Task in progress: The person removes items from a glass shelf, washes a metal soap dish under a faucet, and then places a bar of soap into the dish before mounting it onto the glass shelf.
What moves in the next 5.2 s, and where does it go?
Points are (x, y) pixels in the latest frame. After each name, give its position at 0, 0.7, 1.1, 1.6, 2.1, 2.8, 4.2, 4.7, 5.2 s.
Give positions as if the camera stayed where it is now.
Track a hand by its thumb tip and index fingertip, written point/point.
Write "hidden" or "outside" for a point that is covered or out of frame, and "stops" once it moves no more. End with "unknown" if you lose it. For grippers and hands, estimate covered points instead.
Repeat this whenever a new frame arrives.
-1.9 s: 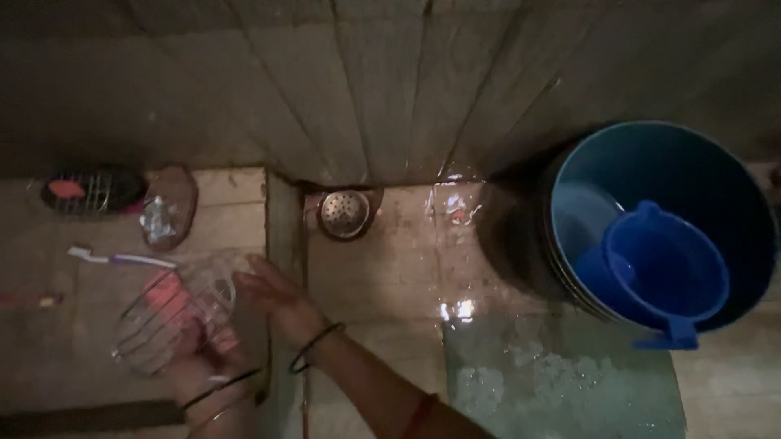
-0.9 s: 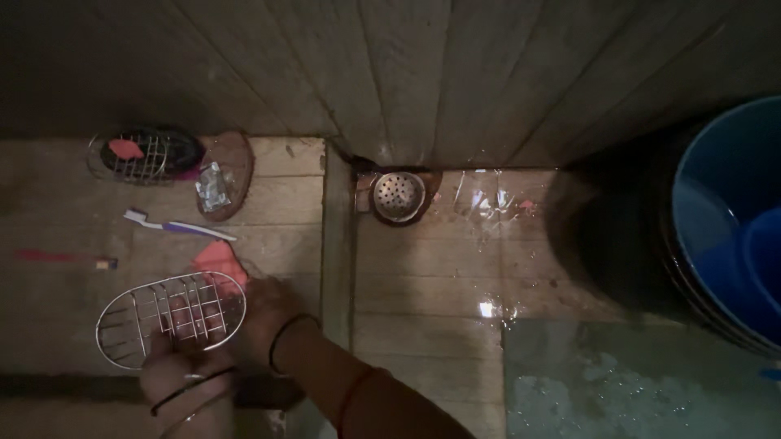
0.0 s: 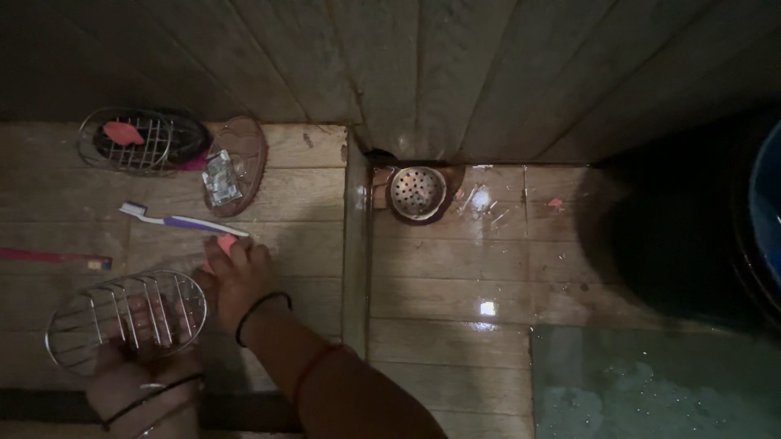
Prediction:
oval metal wire soap dish: (127, 321) (156, 270) (248, 257) (198, 266) (225, 273) (227, 286) (208, 284) (200, 290) (193, 285)
large pink soap bar: (222, 252) hidden hidden (213, 290) (234, 282) (235, 292) (204, 294) (192, 302) (188, 303)
left hand: (115, 336)/(128, 314) (166, 288)/(179, 256) (187, 286)/(209, 246) (177, 302)/(208, 261) (195, 281)/(213, 262) (187, 307)/(201, 294) (190, 302)/(208, 278) (190, 309)/(189, 287) (179, 298)/(175, 271)
right hand: (204, 279)/(203, 259) (194, 254)/(177, 209) (204, 299)/(193, 276) (199, 302)/(195, 278) (280, 289)/(283, 237) (275, 273)/(266, 246) (240, 288)/(247, 239) (259, 291)/(253, 259) (299, 272)/(282, 259)

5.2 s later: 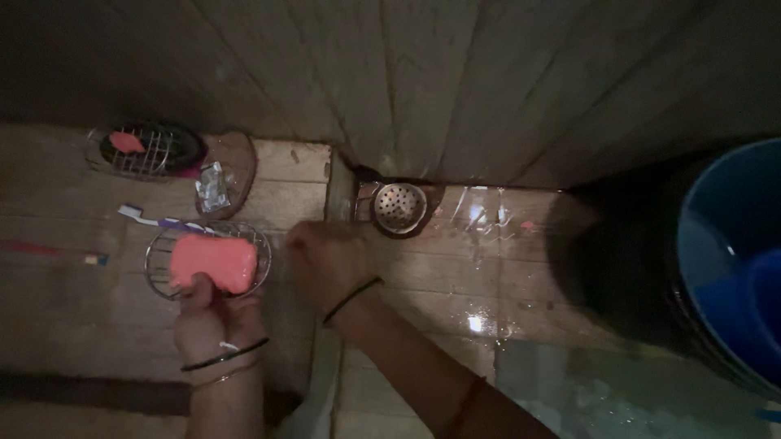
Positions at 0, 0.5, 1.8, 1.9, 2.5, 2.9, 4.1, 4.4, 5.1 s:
oval metal wire soap dish: (209, 261) (253, 269) hidden hidden hidden hidden hidden hidden hidden
large pink soap bar: (214, 263) (258, 269) hidden hidden hidden hidden hidden hidden hidden
left hand: (196, 270)/(194, 246) (241, 302)/(244, 250) unknown
right hand: (306, 255)/(292, 241) (429, 419)/(428, 298) unknown

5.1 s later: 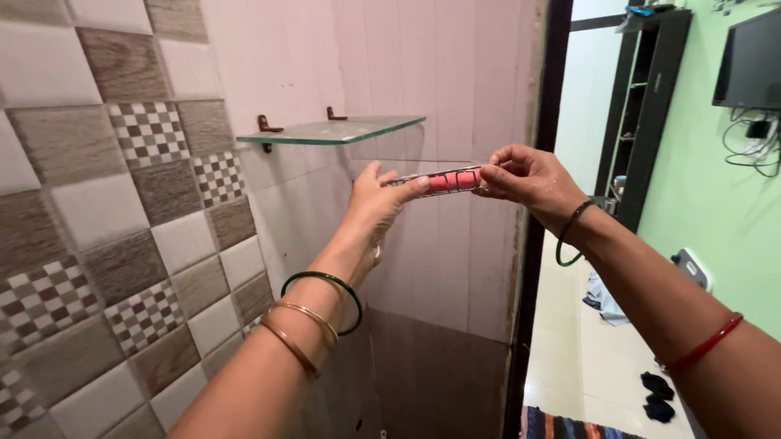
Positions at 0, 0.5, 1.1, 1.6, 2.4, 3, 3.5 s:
oval metal wire soap dish: (437, 182) (418, 148) (395, 62) (365, 84) (339, 105) (298, 101) (294, 105)
large pink soap bar: (442, 182) (422, 148) (399, 63) (370, 84) (341, 105) (299, 97) (294, 103)
left hand: (426, 180)/(375, 164) (409, 144)/(370, 134) (378, 60)/(362, 65) (353, 80)/(340, 81) (308, 96)/(307, 95) (243, 66)/(261, 99) (291, 96)/(282, 110)
right hand: (484, 168)/(486, 172) (462, 131)/(463, 138) (442, 54)/(435, 67) (413, 72)/(406, 83) (370, 97)/(376, 100) (321, 98)/(329, 95) (310, 99)/(313, 99)

